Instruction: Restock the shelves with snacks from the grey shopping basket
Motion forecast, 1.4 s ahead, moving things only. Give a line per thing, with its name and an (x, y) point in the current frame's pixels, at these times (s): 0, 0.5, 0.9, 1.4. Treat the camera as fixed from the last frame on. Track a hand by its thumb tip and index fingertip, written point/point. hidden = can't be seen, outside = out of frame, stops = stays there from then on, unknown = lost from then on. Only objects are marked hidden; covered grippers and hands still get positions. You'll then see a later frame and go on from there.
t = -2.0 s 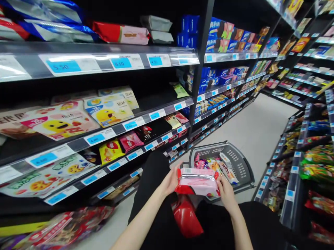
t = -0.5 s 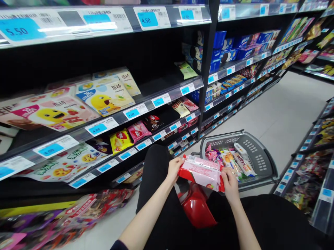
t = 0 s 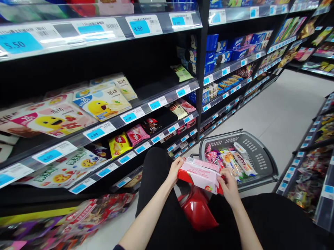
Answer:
left hand: (184, 159)/(183, 165) (185, 162)/(184, 166) (186, 163)/(184, 166) (189, 163)/(194, 166)
right hand: (219, 175)/(220, 178) (221, 176)/(222, 182) (221, 174)/(223, 179) (225, 173)/(226, 171)

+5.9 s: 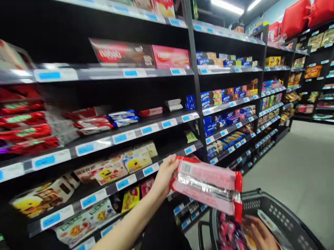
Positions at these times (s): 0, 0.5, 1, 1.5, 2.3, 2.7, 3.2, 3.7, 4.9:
pink and red wafer pack: (207, 186) (211, 240) (211, 237) (214, 240) (217, 248) outside outside (220, 246) (226, 249)
left hand: (181, 160)/(175, 167) (194, 222)/(190, 221) (195, 233)/(197, 222) (201, 239)/(202, 232) (202, 234)/(202, 237) (203, 235)/(203, 240) (202, 237)/(205, 237) (201, 232)/(199, 229) (204, 233)/(207, 239)
right hand: (256, 228)/(250, 220) outside/(234, 233) (234, 238)/(234, 240) (235, 239)/(235, 240) (236, 237)/(239, 245) (237, 236)/outside (239, 236)/outside (240, 237)/(241, 240) (242, 240)/(247, 241)

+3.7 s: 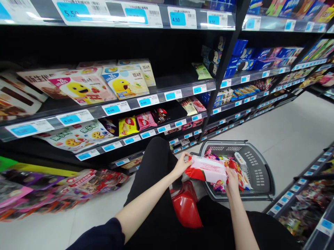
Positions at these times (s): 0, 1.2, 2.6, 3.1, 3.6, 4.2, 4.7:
pink and red wafer pack: (207, 169) (211, 172) (238, 173) (240, 168) (241, 166) (261, 161) hidden
left hand: (193, 160)/(191, 158) (195, 161)/(196, 164) (191, 174)/(193, 172) (189, 175)/(188, 174) (186, 175)/(186, 175) (187, 177)/(187, 177) (184, 180)/(186, 178)
right hand: (225, 167)/(224, 168) (228, 169)/(230, 170) (244, 175)/(245, 176) (232, 168)/(243, 173) (240, 171)/(244, 167) (256, 168)/(260, 166) unknown

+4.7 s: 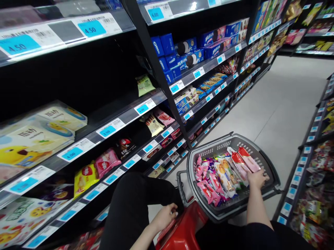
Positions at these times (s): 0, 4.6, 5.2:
blue and white wafer pack: hidden (29, 200) outside

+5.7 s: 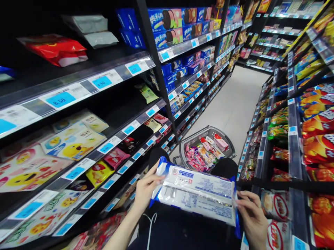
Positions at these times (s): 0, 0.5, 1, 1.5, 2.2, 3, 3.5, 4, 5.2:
blue and white wafer pack: (196, 192) (194, 195) (198, 198) (210, 198) (206, 197) (209, 197) (209, 198) (209, 198) (211, 196)
left hand: (163, 179)/(165, 179) (158, 173)/(154, 182) (160, 176)/(160, 181) (193, 184)/(192, 186) (191, 183)/(190, 186) (192, 183)/(188, 181) (191, 180)/(192, 183) (190, 181)/(187, 184) (191, 184)/(188, 178)
right hand: (237, 204)/(237, 203) (238, 200)/(236, 200) (244, 203)/(241, 204) (228, 211)/(227, 205) (225, 199)/(227, 202) (230, 199)/(233, 204) (232, 205)/(236, 211) (232, 206)/(229, 206) (243, 209)/(242, 209)

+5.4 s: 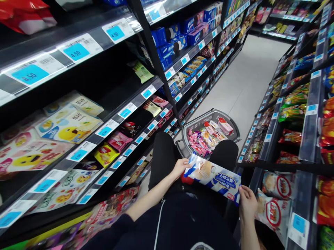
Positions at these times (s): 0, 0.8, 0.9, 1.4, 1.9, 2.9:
left hand: (194, 166)/(191, 163) (193, 166)/(196, 164) (195, 172)/(197, 162) (197, 174)/(195, 171) (196, 173)/(196, 175) (195, 171)/(193, 168)
right hand: (240, 186)/(242, 186) (241, 193)/(240, 192) (236, 193)/(238, 189) (233, 191)/(235, 190) (234, 193)/(234, 192) unknown

